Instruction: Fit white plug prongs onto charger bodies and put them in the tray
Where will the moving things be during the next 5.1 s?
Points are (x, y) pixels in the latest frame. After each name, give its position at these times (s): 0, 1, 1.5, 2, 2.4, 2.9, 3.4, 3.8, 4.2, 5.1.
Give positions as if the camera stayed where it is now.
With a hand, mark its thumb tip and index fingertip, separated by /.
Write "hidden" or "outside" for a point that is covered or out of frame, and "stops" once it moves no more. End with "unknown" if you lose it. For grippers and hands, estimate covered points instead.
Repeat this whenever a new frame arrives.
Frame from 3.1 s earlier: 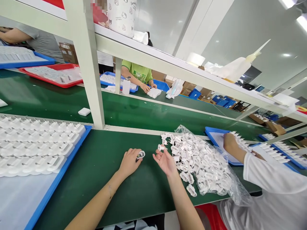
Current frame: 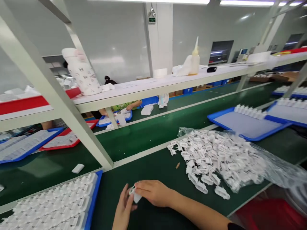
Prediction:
white charger body: (135, 194) (149, 176) (154, 180) (155, 180) (155, 180) (156, 185) outside outside stops
white plug prong cap: hidden (163, 161) (160, 168) (155, 177) (156, 177) (154, 176) outside hidden hidden hidden
white charger body: (78, 169) (78, 169) (78, 169) (78, 169) (78, 169) (78, 169) (78, 169) (78, 169) (78, 169) (123, 174)
left hand: (134, 196)/(133, 191) (152, 181)/(150, 172) (152, 183)/(153, 170) (155, 183)/(156, 180) (155, 183)/(156, 178) (155, 186)/(157, 179) outside outside (134, 156)/(128, 150) (149, 185)/(144, 168)
right hand: (144, 195)/(134, 189) (165, 161)/(164, 160) (160, 168)/(161, 166) (158, 176)/(154, 176) (158, 178)/(156, 179) (157, 180)/(155, 178) (148, 187)/(147, 196) (149, 189)/(147, 198) (155, 184)/(153, 188) (183, 159)/(186, 156)

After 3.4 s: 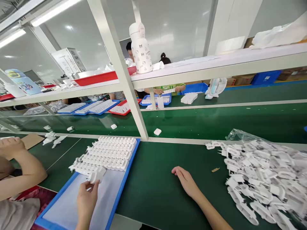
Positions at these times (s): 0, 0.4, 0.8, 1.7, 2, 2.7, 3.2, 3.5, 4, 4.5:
white charger body: (95, 177) (107, 170) stops
white charger body: (157, 132) (157, 132) (157, 132) (170, 154) (164, 154) (156, 159) (161, 160) (159, 159) (158, 154) (165, 175)
white plug prong cap: hidden hidden hidden hidden (214, 162) (187, 162) (179, 166) (176, 166) stops
left hand: (105, 179)/(100, 180) (105, 175)/(96, 180) (168, 136)/(163, 129) (176, 167)/(174, 151) (176, 168)/(176, 153) (169, 174)/(175, 167) (178, 175)/(176, 171) (178, 174)/(175, 171) (175, 172)/(176, 169) (173, 172)/(176, 169)
right hand: (177, 168)/(173, 174) (177, 170)/(173, 176) (184, 170)/(181, 172) (227, 164)/(233, 162) (212, 164)/(217, 159) (188, 162)/(190, 161) (179, 168)/(177, 165) (177, 168)/(174, 167) (177, 168)/(176, 168) (177, 176)/(175, 165)

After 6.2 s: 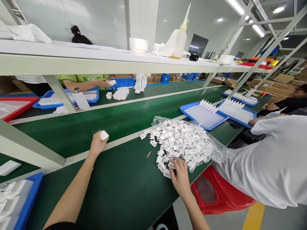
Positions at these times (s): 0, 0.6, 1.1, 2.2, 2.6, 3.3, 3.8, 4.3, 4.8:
white charger body: hidden (105, 180) (88, 189) (81, 185) (79, 187) (75, 187) (63, 208) hidden outside
white plug prong cap: hidden (155, 167) (117, 169) (114, 171) (116, 169) (115, 173) (112, 171) outside outside
right hand: (170, 169)/(168, 164) (156, 163)/(155, 161) (119, 170)/(117, 169) (116, 172)/(114, 173) (116, 169)/(118, 170) (116, 174)/(115, 174) (114, 180)/(113, 173) (107, 195)/(104, 199) (108, 193)/(105, 200)

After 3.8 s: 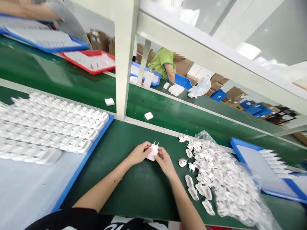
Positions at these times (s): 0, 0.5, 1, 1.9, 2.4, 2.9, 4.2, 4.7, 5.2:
white charger body: (152, 154) (47, 168) (61, 164) hidden hidden hidden hidden hidden hidden
white plug prong cap: (155, 147) (41, 179) (56, 170) hidden hidden hidden hidden hidden hidden
white charger body: (149, 116) (149, 116) (149, 116) (154, 124) (148, 148) (153, 152) stops
white charger body: (109, 102) (109, 102) (109, 102) (137, 120) (139, 146) (138, 159) (147, 188) (147, 191) (148, 191)
white plug prong cap: hidden hidden hidden hidden hidden (186, 163) (166, 170) (151, 189) (150, 189)
left hand: (152, 149)/(153, 150) (62, 169)/(47, 169) (99, 146)/(91, 140) (146, 122)/(144, 116) (149, 155)/(147, 147) (145, 167)/(144, 155) (136, 186)/(149, 168) (147, 195)/(147, 189) (147, 193)/(148, 189)
right hand: (154, 154)/(154, 149) (148, 161)/(143, 162) (149, 161)/(144, 163) (165, 131)/(164, 123) (154, 161)/(157, 149) (188, 165)/(188, 153) (168, 171)/(166, 169) (154, 190)/(148, 189) (152, 190)/(147, 190)

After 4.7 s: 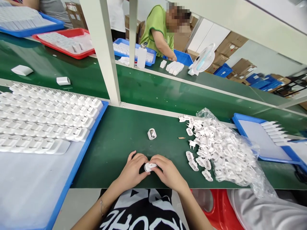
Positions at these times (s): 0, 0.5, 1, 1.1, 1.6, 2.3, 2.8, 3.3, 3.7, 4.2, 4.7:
white charger body: (152, 134) (152, 134) (152, 134) (152, 134) (151, 136) (144, 151) (142, 157) (143, 167) stops
white charger body: (149, 168) (149, 168) (150, 167) (149, 168) (59, 157) (69, 148) stops
white plug prong cap: (151, 166) (151, 167) (150, 166) (149, 167) (55, 164) hidden hidden hidden hidden hidden hidden
white plug prong cap: hidden hidden hidden hidden hidden hidden (187, 141) (179, 149) (148, 166) (144, 167) (143, 167)
left hand: (149, 172)/(149, 167) (149, 170)/(149, 166) (147, 170)/(150, 165) (146, 172)/(149, 166) (65, 159)/(52, 161) (140, 160)/(136, 150) (145, 163)/(143, 149) (140, 171)/(143, 166) (142, 171)/(144, 165) (142, 172)/(143, 165) (139, 174)/(143, 166)
right hand: (154, 167)/(149, 166) (153, 167)/(148, 167) (151, 169)/(148, 164) (151, 171)/(148, 164) (151, 143)/(150, 127) (191, 145)/(198, 144) (187, 141)/(188, 142) (183, 147)/(178, 146) (149, 167)/(146, 164) (145, 169)/(141, 166) (144, 171)/(142, 163)

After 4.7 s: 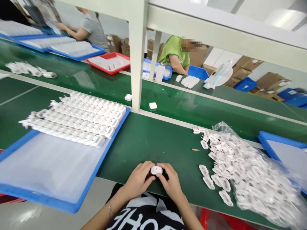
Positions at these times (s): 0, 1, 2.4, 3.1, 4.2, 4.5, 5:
white charger body: (153, 106) (153, 106) (153, 106) (170, 145) (147, 140) stops
white plug prong cap: hidden hidden (182, 166) (175, 140) (147, 138) stops
white charger body: (128, 97) (128, 97) (128, 97) (128, 97) (172, 110) (170, 143) (174, 153)
left hand: (153, 174)/(156, 168) (156, 124)/(155, 118) (180, 168)/(180, 163) (173, 145)/(173, 141) (156, 158)/(158, 150) (174, 147)/(173, 139) (172, 155)/(176, 147)
right hand: (157, 173)/(155, 165) (167, 158)/(165, 150) (184, 167)/(184, 161) (177, 142)/(174, 141) (171, 112)/(178, 106) (175, 146)/(177, 136) (206, 145)/(203, 144)

